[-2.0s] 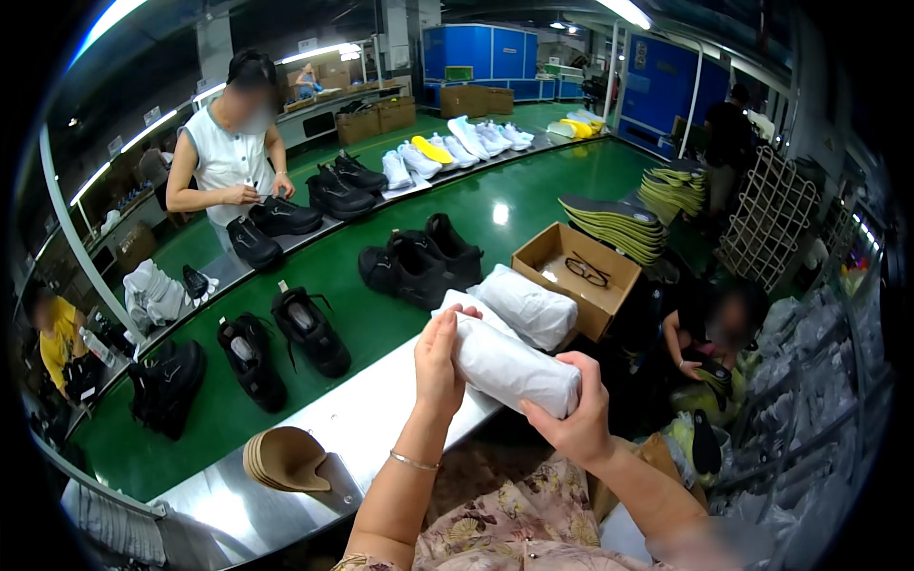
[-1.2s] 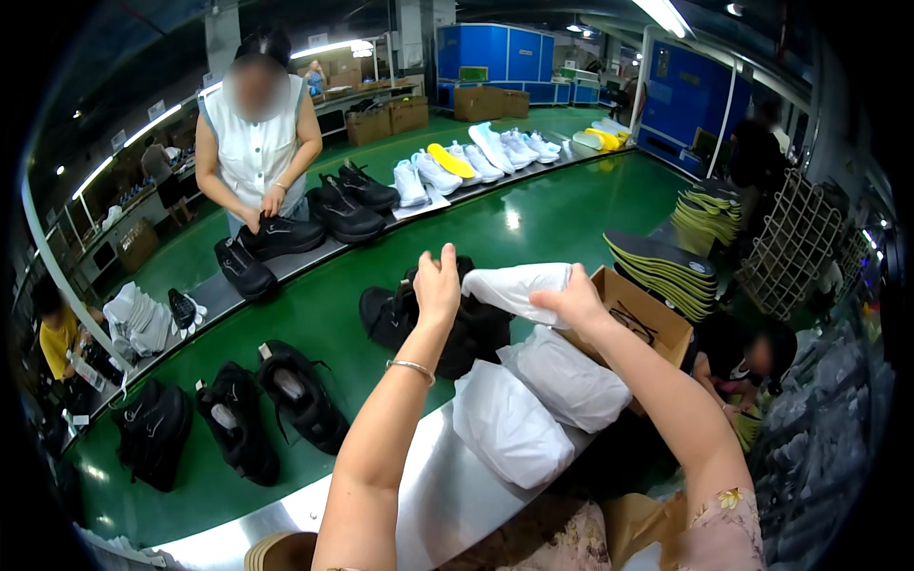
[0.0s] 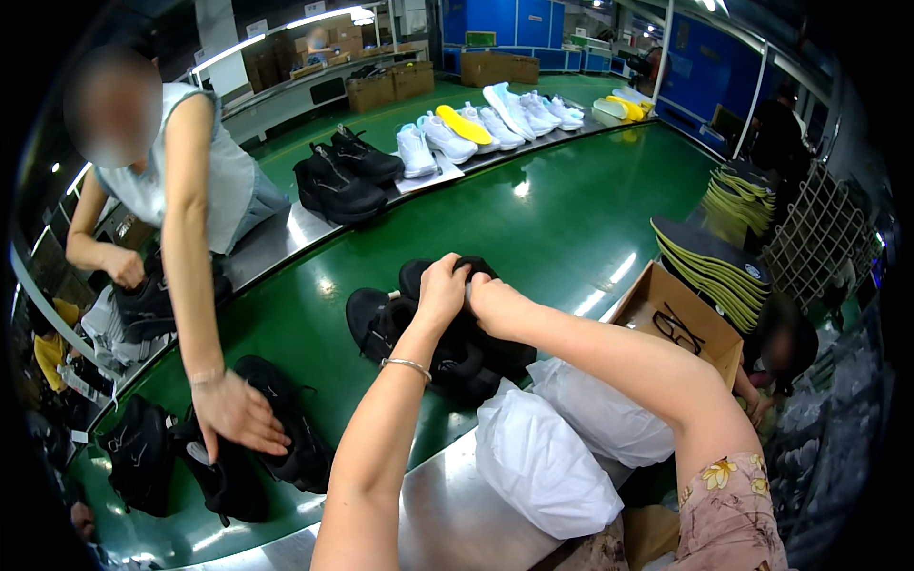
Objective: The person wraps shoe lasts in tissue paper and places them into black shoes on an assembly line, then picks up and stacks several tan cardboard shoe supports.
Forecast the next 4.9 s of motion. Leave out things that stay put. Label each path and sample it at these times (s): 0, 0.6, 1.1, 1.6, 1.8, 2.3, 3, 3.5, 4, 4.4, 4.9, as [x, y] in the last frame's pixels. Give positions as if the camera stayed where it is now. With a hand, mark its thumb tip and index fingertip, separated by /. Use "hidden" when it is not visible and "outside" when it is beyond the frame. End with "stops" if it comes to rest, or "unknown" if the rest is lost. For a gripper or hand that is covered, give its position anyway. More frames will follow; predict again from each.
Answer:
single tan cardboard shoe support: hidden hidden hidden hidden outside outside outside outside outside [636, 565] [660, 519]
black sneaker: [478, 317] [483, 320] [445, 353] stops
left hand: [462, 265]/[462, 263] [461, 266]/[456, 265] [572, 245]/[529, 202] [198, 570]/[188, 534] outside/[256, 568] outside outside [617, 561]/[615, 565] [612, 567]/outside [628, 558]/[619, 561] [639, 550]/[638, 544]
right hand: [482, 312]/[482, 287] [475, 308]/[478, 284] [667, 438]/[655, 412] outside outside outside [711, 525]/[695, 526] outside outside outside outside/[670, 562]

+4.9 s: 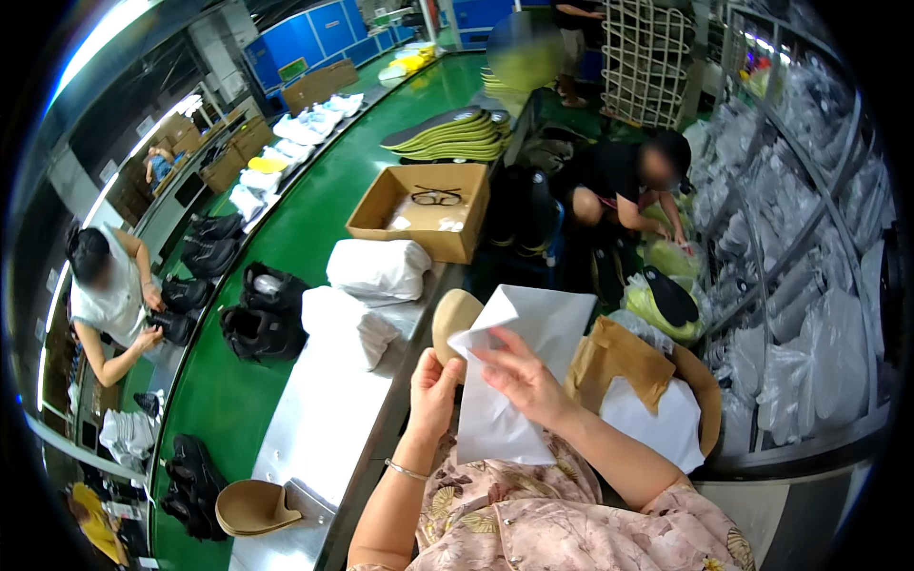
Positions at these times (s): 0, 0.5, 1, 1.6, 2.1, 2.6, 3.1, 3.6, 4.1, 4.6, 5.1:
single tan cardboard shoe support: [456, 325] [408, 339] [410, 353] hidden hidden hidden hidden hidden hidden hidden hidden
white tissue paper sheet: [517, 374] [468, 399] [466, 414] [506, 376] [465, 380] [400, 358] [398, 391] [371, 387] [351, 380] [323, 379] [312, 378]
left hand: [456, 359]/[456, 356] [425, 380]/[434, 365] [447, 403]/[439, 369] [434, 378]/[411, 345] [373, 381]/[369, 374] [406, 402]/[393, 367] [372, 415]/[394, 370] [334, 400]/[385, 345] [325, 363]/[354, 339] [303, 377]/[334, 336] [299, 387]/[328, 341]
right hand: [491, 375]/[478, 355] [426, 370]/[431, 318] [420, 403]/[435, 345] [447, 387]/[417, 322] [440, 382]/[418, 298] [388, 384]/[396, 301] [447, 364]/[428, 364] [415, 352]/[410, 356] [422, 422]/[424, 318] [407, 377]/[413, 357] [392, 366]/[393, 361]

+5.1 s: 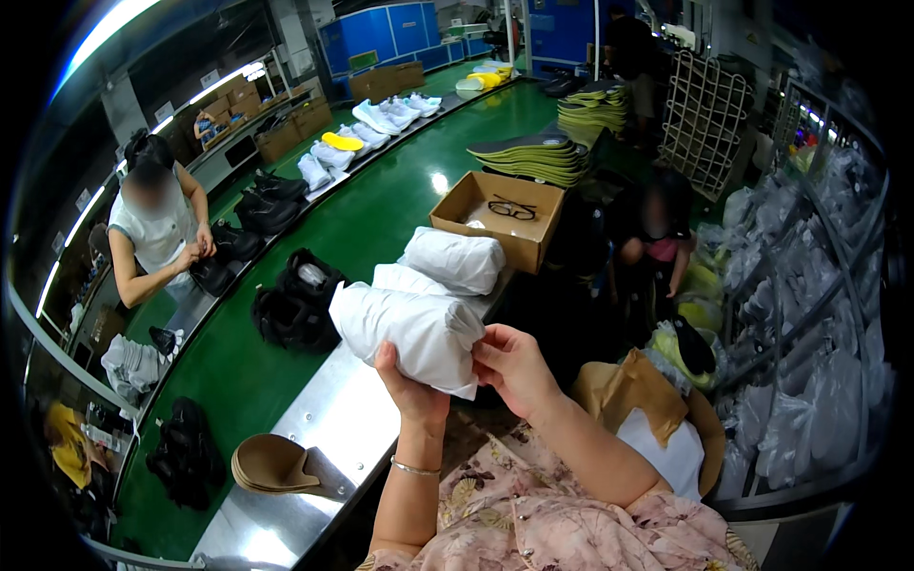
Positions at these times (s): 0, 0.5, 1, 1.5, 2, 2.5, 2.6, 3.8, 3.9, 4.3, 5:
tissue-wrapped shoe support: [311, 276] [311, 276] [311, 276] [311, 276] [311, 276] [311, 276] [311, 276] [311, 276] [311, 276] [311, 276] [263, 293]
white tissue paper sheet: [410, 334] [401, 339] [369, 351] [296, 336] [258, 309] [236, 302] [237, 303] [252, 325] stops
black sneaker: [314, 283] [314, 283] [314, 283] [314, 283] [314, 283] [314, 283] [314, 283] [314, 283] [314, 283] [314, 283] [267, 301]
black sneaker: [293, 320] [293, 320] [293, 320] [293, 320] [293, 320] [238, 333] [241, 334] [266, 345] [264, 346] [270, 349] [278, 342]
left hand: [380, 345]/[408, 310] [366, 353]/[413, 312] [372, 358]/[393, 330] [321, 327]/[333, 312] [235, 300]/[224, 305] [236, 286]/[243, 306] [237, 286]/[245, 309] [269, 338]/[262, 326] [264, 332]/[258, 321] [257, 330]/[261, 321] [268, 331]/[241, 319]
right hand: [472, 343]/[471, 339] [464, 382]/[440, 331] [466, 360]/[465, 344] [359, 364]/[392, 302] [297, 312]/[314, 268] [271, 308]/[278, 301] [272, 308]/[279, 300] [285, 338]/[276, 314] [286, 344]/[280, 318] [286, 347]/[284, 330] [313, 309]/[315, 279]

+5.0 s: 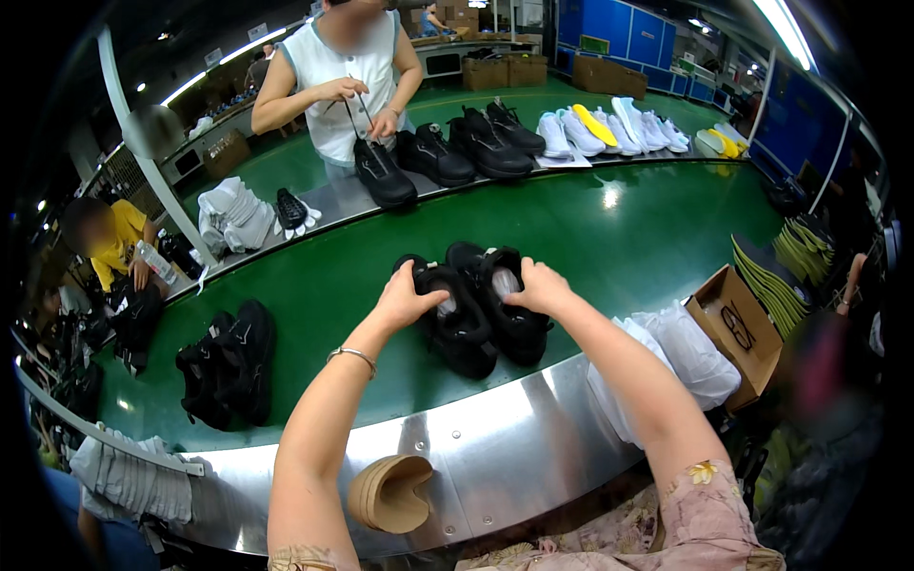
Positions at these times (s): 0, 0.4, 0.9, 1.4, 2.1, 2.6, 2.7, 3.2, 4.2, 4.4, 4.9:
tissue-wrapped shoe support: [504, 283] [488, 284] [484, 282] [478, 295] [468, 317] stops
white tissue paper sheet: [444, 300] [435, 305] [420, 313] [414, 321] [406, 332] stops
black sneaker: [503, 297] [487, 307] [480, 296] [503, 257] [471, 328] stops
black sneaker: [450, 318] [442, 326] [428, 319] [455, 288] [407, 346] stops
left hand: [443, 297]/[410, 259] [437, 313]/[411, 288] [261, 432]/[240, 400] outside outside [539, 550]/[530, 546] [536, 547]/[525, 543] [568, 531]/[559, 538] outside outside outside
right hand: [508, 303]/[527, 270] [483, 303]/[512, 276] [414, 288]/[436, 282] [467, 244]/[467, 241] [633, 431]/[621, 414] [519, 518]/[524, 514] [504, 521]/[513, 514] [527, 520]/[529, 508] [502, 511]/[508, 497] [503, 515]/[504, 503] [521, 547]/[525, 538]

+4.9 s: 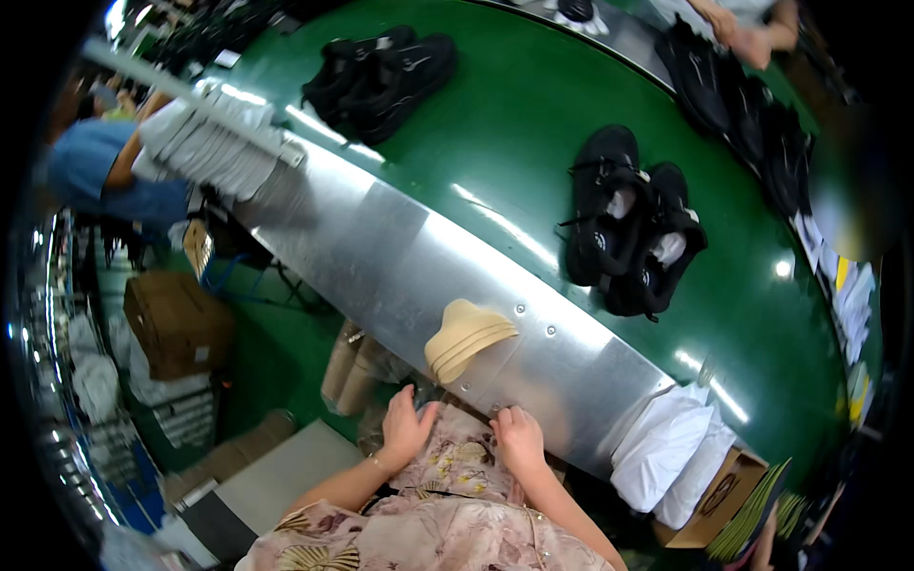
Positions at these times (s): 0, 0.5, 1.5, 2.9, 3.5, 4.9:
short stack of tan cardboard shoe supports: [467, 338] [517, 368] [621, 361] stops
clear plastic bag: [387, 428] [387, 428] [387, 428] [390, 469] [390, 513] outside
stack of tan cardboard shoe supports: hidden hidden hidden hidden [376, 512] outside
left hand: [437, 409]/[414, 390] [483, 353]/[499, 324] [539, 426]/[563, 422] [522, 517]/[530, 524] [468, 517]/[477, 514] outside
right hand: [494, 423]/[504, 421] [541, 445]/[544, 448] [360, 435]/[356, 433] [343, 477]/[338, 472] [347, 556]/[348, 553] outside

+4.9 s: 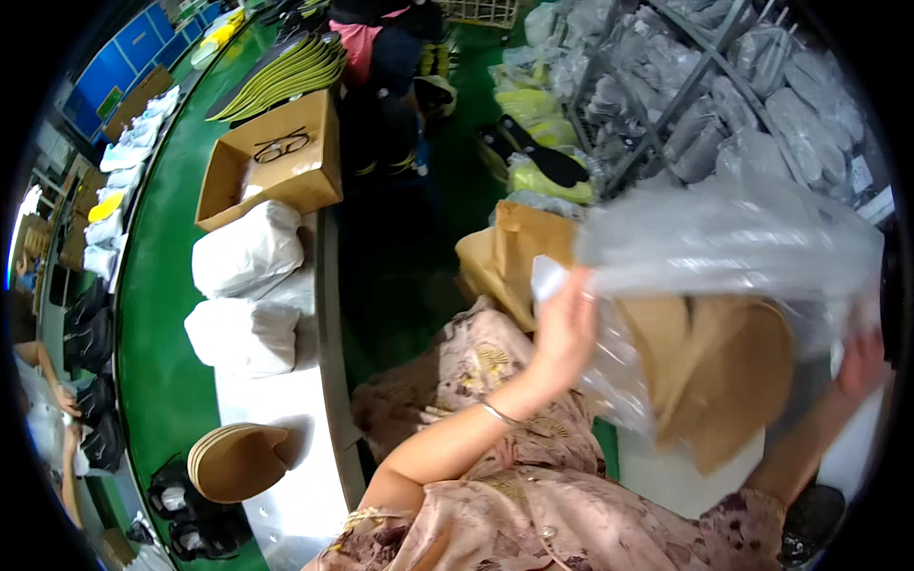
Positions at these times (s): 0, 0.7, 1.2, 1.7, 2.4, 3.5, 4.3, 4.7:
clear plastic bag: [707, 271] [595, 231] [602, 227] [599, 232] [590, 237] [614, 198] stops
stack of tan cardboard shoe supports: [654, 350] [599, 247] [594, 221] [612, 231] [612, 231] [595, 210] [590, 226] [613, 218]
stack of tan cardboard shoe supports: [738, 374] [613, 273] [604, 258] [615, 266] [615, 266] [590, 276] [588, 283] [607, 283]
left hand: [593, 290]/[599, 278] [508, 245]/[514, 250] [506, 242]/[506, 249] [527, 273]/[528, 248] [486, 246]/[483, 232] [526, 264]/[517, 243] [509, 278]/[513, 254] [522, 280]/[532, 255]
right hand: [877, 294]/[870, 260] [647, 213]/[643, 216] [667, 248]/[672, 240] [540, 318]/[541, 303] [512, 347]/[503, 325] [588, 286]/[586, 284] [583, 306]/[593, 295] [605, 311]/[608, 303]

